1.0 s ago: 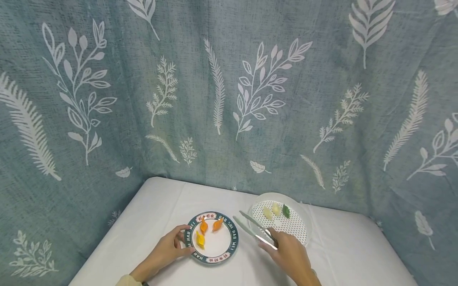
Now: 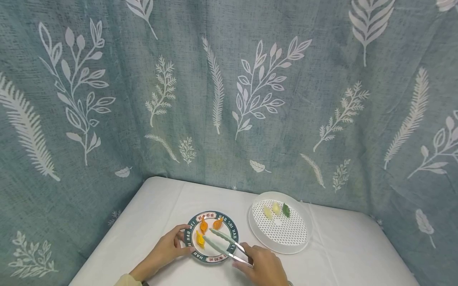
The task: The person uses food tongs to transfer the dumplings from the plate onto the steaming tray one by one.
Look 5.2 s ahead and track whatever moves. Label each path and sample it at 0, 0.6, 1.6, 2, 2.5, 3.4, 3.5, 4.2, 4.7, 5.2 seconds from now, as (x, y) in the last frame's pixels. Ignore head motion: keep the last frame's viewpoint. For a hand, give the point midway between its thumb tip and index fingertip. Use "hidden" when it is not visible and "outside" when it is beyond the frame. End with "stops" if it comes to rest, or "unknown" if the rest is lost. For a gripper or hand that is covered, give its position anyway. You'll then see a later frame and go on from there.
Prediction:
green-tipped metal tongs: (230, 248) (223, 252) (220, 251) (220, 252) (225, 247) (252, 235) (255, 234) (274, 233) (281, 234) (281, 231)
yellow dumpling: (200, 239) (200, 239) (200, 238) (200, 237) (205, 232) (233, 217) (235, 216) (257, 215) (264, 216) (265, 217)
right hand: (241, 253) (235, 255) (232, 255) (230, 254) (237, 250) (261, 240) (263, 239) (284, 238) (291, 238) (290, 236)

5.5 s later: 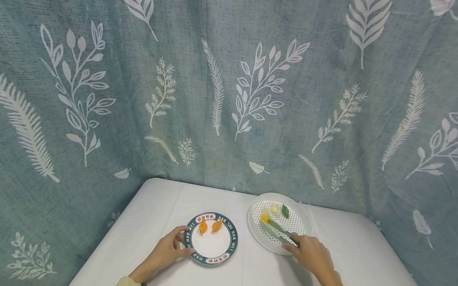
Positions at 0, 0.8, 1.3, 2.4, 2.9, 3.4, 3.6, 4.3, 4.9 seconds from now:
green-tipped metal tongs: (282, 232) (272, 230) (259, 235) (236, 240) (242, 239) (235, 236) (233, 235) (233, 236) (239, 235)
right hand: (289, 238) (282, 235) (267, 240) (247, 246) (252, 246) (244, 242) (242, 240) (242, 243) (249, 242)

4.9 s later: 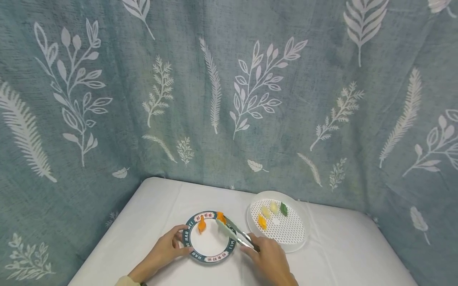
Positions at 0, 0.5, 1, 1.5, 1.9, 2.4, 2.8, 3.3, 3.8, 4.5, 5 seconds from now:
green-tipped metal tongs: (238, 234) (245, 233) (259, 233) (274, 232) (285, 233) (291, 232) (291, 231) (292, 230) (286, 227) (265, 229) (248, 235)
orange dumpling: (222, 218) (230, 216) (243, 215) (258, 215) (271, 215) (278, 216) (277, 217) (274, 219) stops
right hand: (248, 240) (255, 241) (270, 239) (285, 240) (297, 241) (301, 239) (299, 237) (301, 237) (296, 233) (276, 233) (256, 240)

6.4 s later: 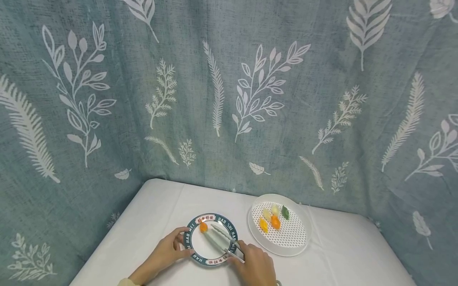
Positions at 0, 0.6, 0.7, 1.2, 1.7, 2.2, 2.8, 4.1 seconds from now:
green-tipped metal tongs: (225, 242) (222, 241) (221, 240) (220, 240) (224, 239) (234, 238) (245, 237) (284, 236)
orange dumpling: (203, 227) (204, 227) (205, 227) (204, 226) (208, 225) (217, 223) (228, 221) (268, 217)
right hand: (237, 248) (233, 244) (233, 244) (231, 244) (234, 244) (244, 244) (255, 245) (295, 244)

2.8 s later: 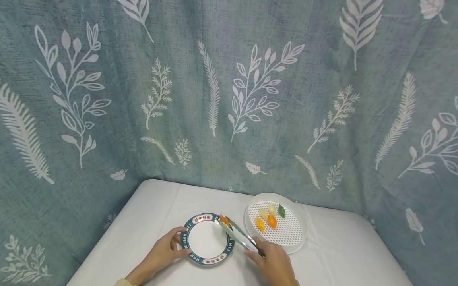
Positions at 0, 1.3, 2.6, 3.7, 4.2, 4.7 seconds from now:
green-tipped metal tongs: (241, 236) (280, 234) (301, 236) (298, 233) (298, 226) (288, 230)
orange dumpling: (225, 220) (265, 216) (286, 217) (282, 223) stops
right hand: (252, 244) (291, 242) (310, 243) (305, 240) (306, 234) (297, 235)

